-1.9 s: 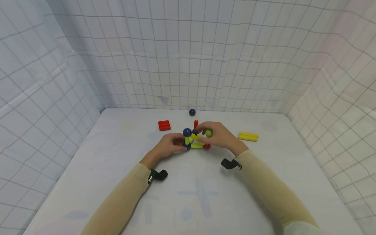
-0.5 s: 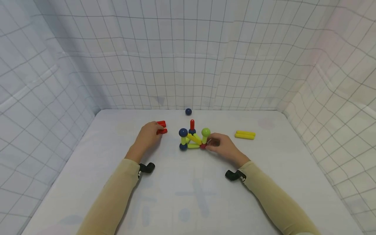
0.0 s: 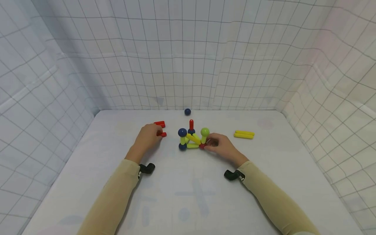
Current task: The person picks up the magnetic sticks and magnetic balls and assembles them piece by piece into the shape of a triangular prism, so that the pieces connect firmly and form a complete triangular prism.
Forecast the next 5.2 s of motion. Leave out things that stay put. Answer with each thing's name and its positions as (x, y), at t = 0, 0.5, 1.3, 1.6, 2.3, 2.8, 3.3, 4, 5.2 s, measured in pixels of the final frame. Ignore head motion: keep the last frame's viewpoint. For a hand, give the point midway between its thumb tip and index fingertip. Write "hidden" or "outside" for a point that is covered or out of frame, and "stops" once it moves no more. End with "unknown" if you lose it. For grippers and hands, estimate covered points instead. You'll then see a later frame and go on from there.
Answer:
short red magnetic stick: (163, 134) (162, 134) (175, 119) (186, 120) (194, 130) (196, 131) (195, 133) (193, 133) (187, 133)
left hand: (156, 136) (155, 135) (169, 121) (181, 122) (188, 131) (188, 133) (187, 130) (176, 144) (175, 137)
right hand: (199, 145) (199, 144) (198, 145) (197, 145) (197, 145) (197, 144) (197, 144) (198, 144) (192, 152)

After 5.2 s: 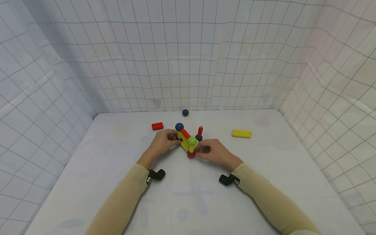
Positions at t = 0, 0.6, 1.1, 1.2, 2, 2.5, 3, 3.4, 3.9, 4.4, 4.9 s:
left hand: (174, 138) (173, 140) (174, 138) (174, 138) (176, 146) stops
right hand: (190, 153) (198, 139) (198, 142) (198, 143) (197, 145) (198, 146) (197, 146) (199, 144) (226, 124) (235, 126) (237, 130)

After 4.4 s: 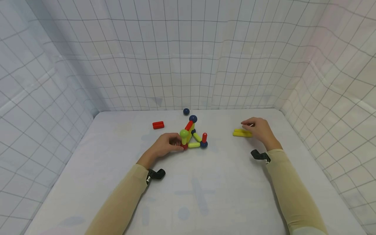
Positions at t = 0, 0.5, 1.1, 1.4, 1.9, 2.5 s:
long yellow magnetic stick: (242, 131) (241, 130) (249, 129) (249, 129) (248, 122) (224, 116)
right hand: (236, 125) (238, 130) (244, 129) (244, 130) (242, 122) (218, 115)

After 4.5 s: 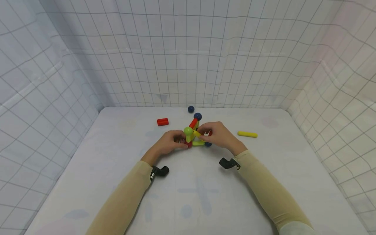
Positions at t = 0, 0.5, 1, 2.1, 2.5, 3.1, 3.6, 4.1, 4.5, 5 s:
left hand: (181, 143) (181, 143) (182, 143) (182, 143) (182, 142) (178, 137) (170, 125) (179, 106) (185, 107) (186, 108)
right hand: (192, 136) (191, 136) (203, 137) (201, 138) (201, 138) (203, 140) stops

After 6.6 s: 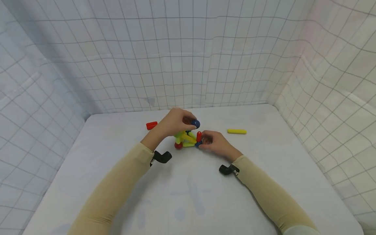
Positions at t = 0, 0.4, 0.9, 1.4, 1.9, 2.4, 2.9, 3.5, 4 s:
left hand: (190, 125) (194, 128) (193, 131) (193, 132) (191, 123) (163, 106) (148, 117) (148, 126) (147, 130)

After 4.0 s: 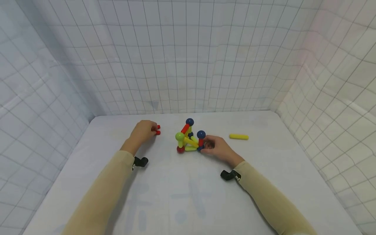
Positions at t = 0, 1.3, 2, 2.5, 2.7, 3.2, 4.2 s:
short red magnetic stick: (157, 133) (179, 124) (192, 131) (193, 134) stops
left hand: (150, 132) (174, 126) (187, 132) (187, 136) (188, 135) (187, 136) (175, 147)

